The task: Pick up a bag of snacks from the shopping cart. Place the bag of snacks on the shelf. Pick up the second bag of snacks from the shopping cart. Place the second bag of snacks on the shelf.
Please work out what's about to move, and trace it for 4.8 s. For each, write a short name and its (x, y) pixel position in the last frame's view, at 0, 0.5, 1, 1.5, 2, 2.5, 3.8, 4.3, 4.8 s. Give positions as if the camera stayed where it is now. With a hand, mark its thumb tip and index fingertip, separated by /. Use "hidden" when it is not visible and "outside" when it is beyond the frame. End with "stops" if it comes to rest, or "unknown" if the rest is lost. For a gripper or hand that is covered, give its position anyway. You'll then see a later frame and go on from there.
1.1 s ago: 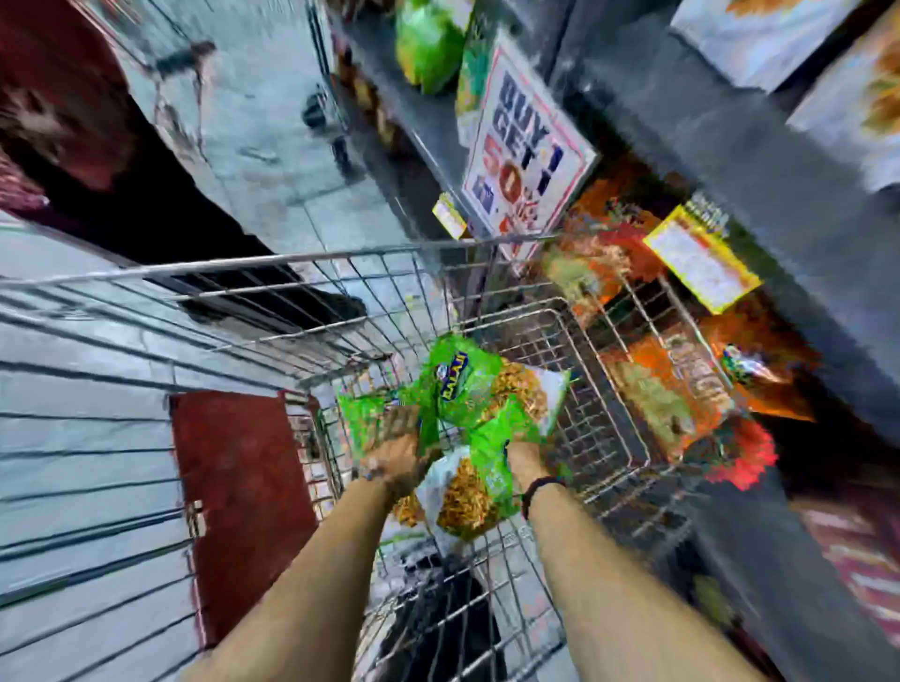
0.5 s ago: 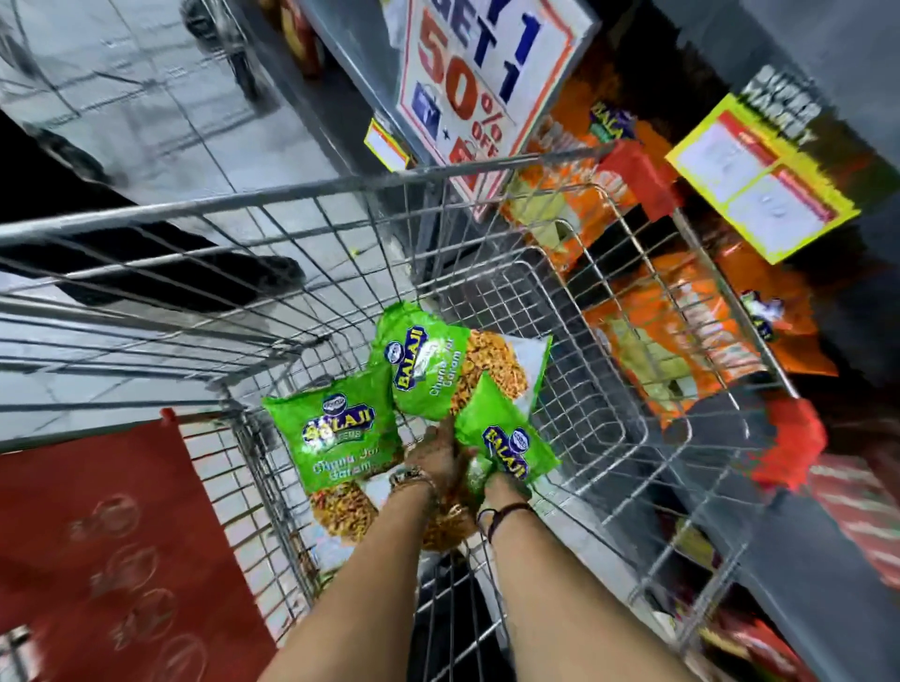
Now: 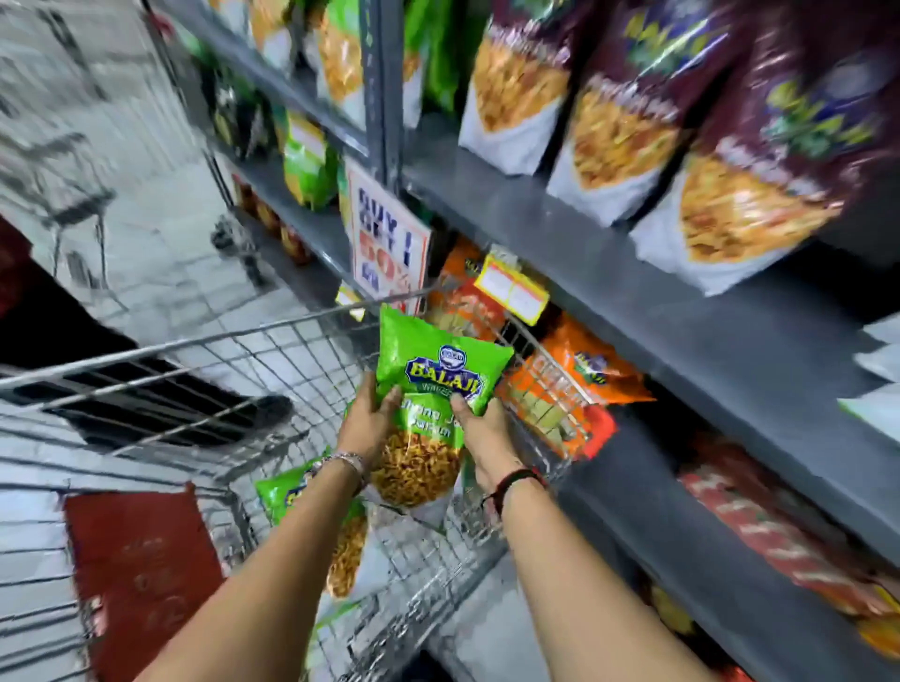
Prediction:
green Balaji snack bag: (429, 415) outside outside outside stops
green Balaji snack bag: (389, 442) (389, 442) (389, 442) (389, 442) (389, 442) (428, 464) outside outside outside
left hand: (400, 387)/(385, 370) outside outside (483, 380)/(464, 371) (381, 484)/(363, 492) (404, 462)/(383, 461) outside outside outside
right hand: (446, 395)/(474, 400) outside outside (671, 352)/(684, 327) (432, 411)/(423, 400) (437, 489)/(450, 486) outside outside outside

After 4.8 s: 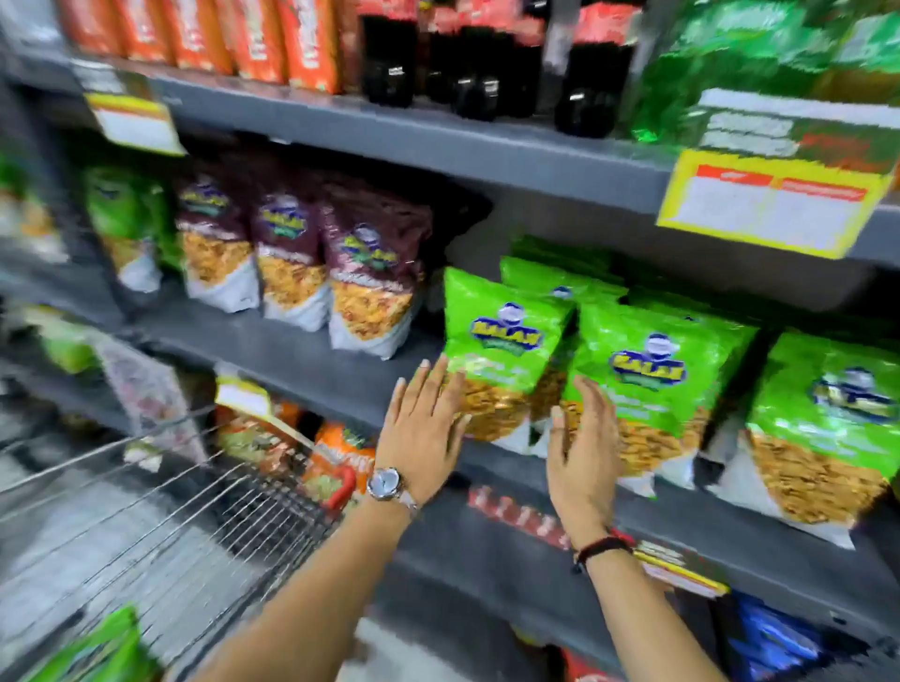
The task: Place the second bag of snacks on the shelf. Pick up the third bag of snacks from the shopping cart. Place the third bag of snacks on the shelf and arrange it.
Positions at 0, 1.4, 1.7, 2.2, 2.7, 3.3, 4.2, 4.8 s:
green Balaji snack bag: (644, 397) (644, 397) (644, 397) (644, 397) (644, 397) (644, 397) (644, 397) (668, 397)
green Balaji snack bag: (93, 658) (129, 642) (146, 537) (459, 419) (859, 476) (819, 469) outside outside
left hand: (462, 419)/(457, 375) (89, 650)/(71, 663) (109, 539)/(96, 536) (432, 380)/(410, 366) (820, 422)/(757, 375) (744, 538)/(716, 471) (757, 541)/(757, 488) (595, 459)/(573, 413)
right hand: (560, 407)/(572, 379) (162, 613)/(174, 602) (184, 507)/(195, 497) (501, 392)/(522, 380) outside (802, 546)/(839, 535) (859, 632)/(893, 623) (646, 481)/(679, 462)

